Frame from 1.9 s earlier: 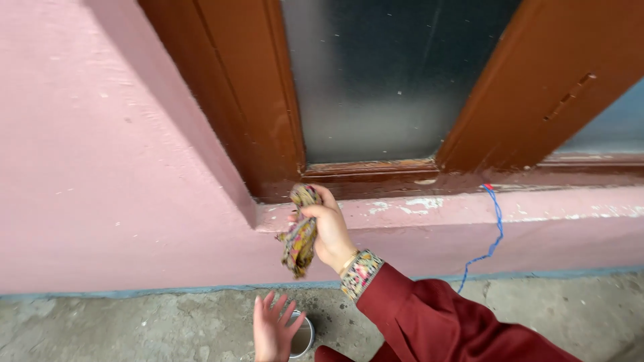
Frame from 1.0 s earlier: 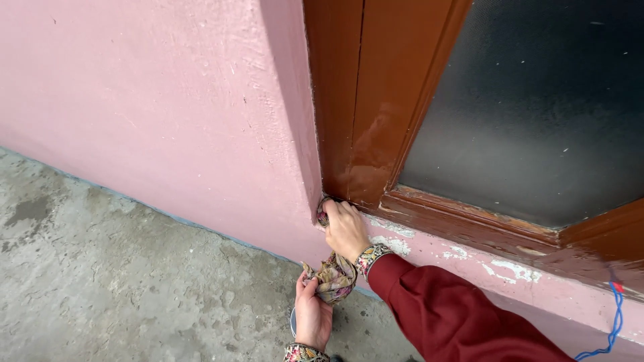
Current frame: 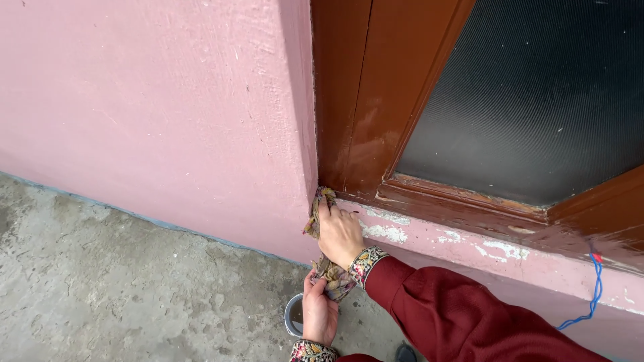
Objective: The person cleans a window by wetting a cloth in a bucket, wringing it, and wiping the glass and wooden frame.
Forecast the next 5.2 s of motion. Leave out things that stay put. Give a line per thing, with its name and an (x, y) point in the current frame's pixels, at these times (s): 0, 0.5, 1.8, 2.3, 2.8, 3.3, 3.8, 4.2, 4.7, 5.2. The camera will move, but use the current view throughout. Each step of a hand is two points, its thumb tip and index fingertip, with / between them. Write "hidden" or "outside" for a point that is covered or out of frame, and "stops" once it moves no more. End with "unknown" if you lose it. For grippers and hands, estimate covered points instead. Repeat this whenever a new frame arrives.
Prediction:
floral cleaning cloth: (330, 269) (343, 279) (497, 310) (470, 338) (350, 321) (308, 322) (295, 316) (305, 315) stops
left hand: (323, 281)/(317, 267) (329, 290)/(327, 278) (465, 333)/(473, 328) (435, 320)/(442, 316) (330, 328)/(331, 315) (280, 360)/(281, 342) outside/(262, 356) (280, 335)/(283, 332) (289, 335)/(285, 323) (284, 334)/(283, 322)
right hand: (326, 230)/(323, 205) (348, 261)/(318, 242) (509, 284)/(511, 248) (508, 337)/(503, 333) (372, 330)/(368, 308) (323, 305)/(314, 297) (305, 318)/(301, 307) (303, 319)/(305, 311) (304, 329)/(300, 315) (303, 337)/(301, 328)

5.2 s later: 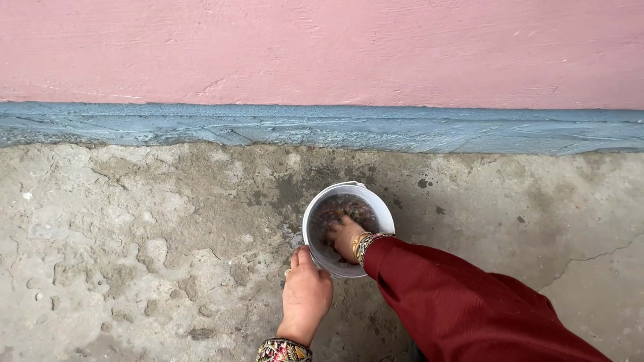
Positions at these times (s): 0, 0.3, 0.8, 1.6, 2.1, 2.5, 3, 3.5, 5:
floral cleaning cloth: (342, 217) (342, 232) (345, 241) (343, 221) (341, 236) (345, 230) (343, 207) (351, 221) (343, 234)
left hand: (317, 273)/(305, 248) (317, 271)/(305, 245) (315, 273)/(305, 243) (319, 273)/(308, 243) (320, 278)/(309, 240) (321, 277)/(311, 241) (323, 276)/(311, 240) (325, 275)/(312, 240) (332, 207)/(343, 224)
right hand: (348, 260)/(337, 246) (324, 221)/(341, 227) (341, 222)/(344, 226) (337, 243)/(343, 231) (335, 209)/(341, 219) (342, 233)/(342, 229) (350, 247)/(341, 226) (348, 238)/(339, 223) (362, 244)/(353, 239)

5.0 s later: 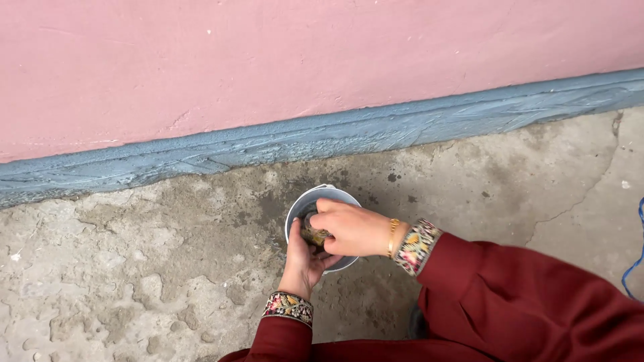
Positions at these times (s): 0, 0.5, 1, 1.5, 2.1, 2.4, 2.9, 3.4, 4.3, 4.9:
floral cleaning cloth: (315, 233) (323, 241) (327, 246) (318, 240) (326, 235) (329, 233) (328, 235) (328, 237) (325, 235) (323, 233)
left hand: (300, 210)/(317, 227) (301, 216)/(321, 223) (304, 216)/(316, 225) (303, 219)/(315, 223) (314, 220)/(315, 226) (322, 225)/(323, 240) (291, 224)/(315, 228) (308, 227)/(311, 237) (285, 214)/(304, 221) (310, 224)/(306, 232)
right hand: (331, 237)/(323, 235) (312, 221)/(322, 202) (317, 235)/(311, 224) (307, 242)/(303, 229) (320, 214)/(315, 213) (311, 204)/(304, 215) (289, 265)/(299, 260) (331, 204)/(325, 222) (291, 264)/(283, 258) (317, 210)/(314, 219)

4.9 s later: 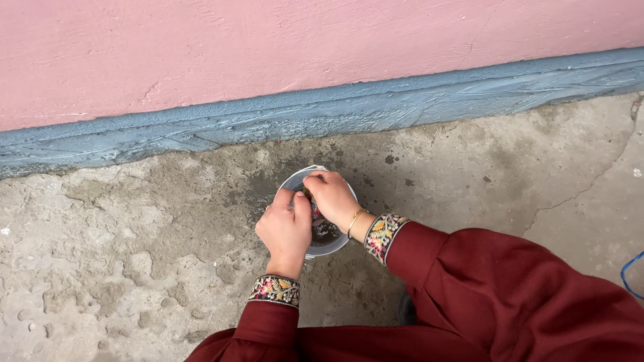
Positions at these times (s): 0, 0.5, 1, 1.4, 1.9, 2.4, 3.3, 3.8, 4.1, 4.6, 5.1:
floral cleaning cloth: (313, 204) (326, 212) (322, 203) (283, 188) (280, 214) (289, 206) (306, 191) (296, 220) (302, 222) (298, 196) (314, 182)
left hand: (299, 194)/(295, 203) (316, 201)/(312, 208) (307, 197)/(307, 199) (305, 205)/(278, 189) (300, 222)/(299, 221) (305, 211)/(293, 212) (302, 213)/(292, 188) (304, 234)/(313, 234) (324, 235)/(319, 240) (308, 214)/(291, 197) (319, 185)/(300, 184)
right hand: (308, 181)/(305, 189) (311, 200)/(313, 206) (307, 184)/(310, 193) (296, 178)/(289, 169) (283, 205)/(259, 206) (301, 199)/(296, 193) (322, 205)/(301, 175) (312, 205)/(277, 225) (289, 213)/(284, 207) (308, 202)/(299, 181) (306, 200)/(308, 195)

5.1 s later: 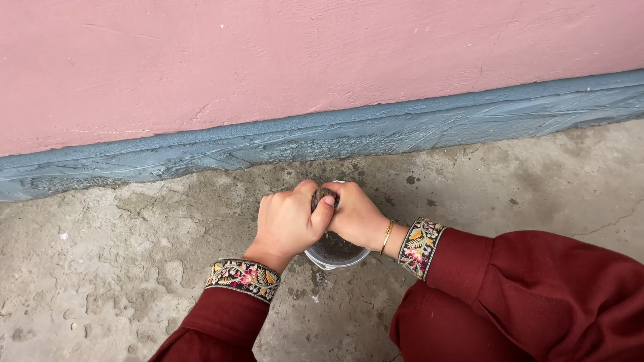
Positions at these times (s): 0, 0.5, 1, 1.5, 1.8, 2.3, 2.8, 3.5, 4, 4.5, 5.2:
floral cleaning cloth: (324, 199) (337, 179) (334, 187) (332, 190) (276, 182) outside hidden hidden hidden hidden hidden
left hand: (328, 200)/(312, 201) (343, 177)/(326, 180) (340, 185)/(323, 189) (330, 183)/(319, 189) (258, 178)/(261, 172) (105, 17)/outside unknown
right hand: (317, 215)/(318, 211) (332, 217)/(344, 206) (330, 229)/(343, 214) (325, 224)/(330, 209) (340, 188)/(309, 178) outside/(295, 64) unknown

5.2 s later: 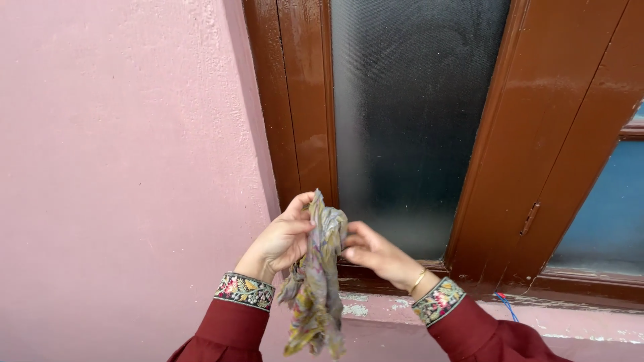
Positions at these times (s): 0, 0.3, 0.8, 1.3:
floral cleaning cloth: (317, 271) (346, 258) (378, 260) (367, 246)
left hand: (315, 225)/(317, 199) (269, 232)/(270, 213) (355, 261)/(359, 249) (339, 198)/(362, 186)
right hand: (345, 251)/(340, 228) (391, 208)/(387, 201) (398, 191)/(394, 182) (380, 229)/(384, 195)

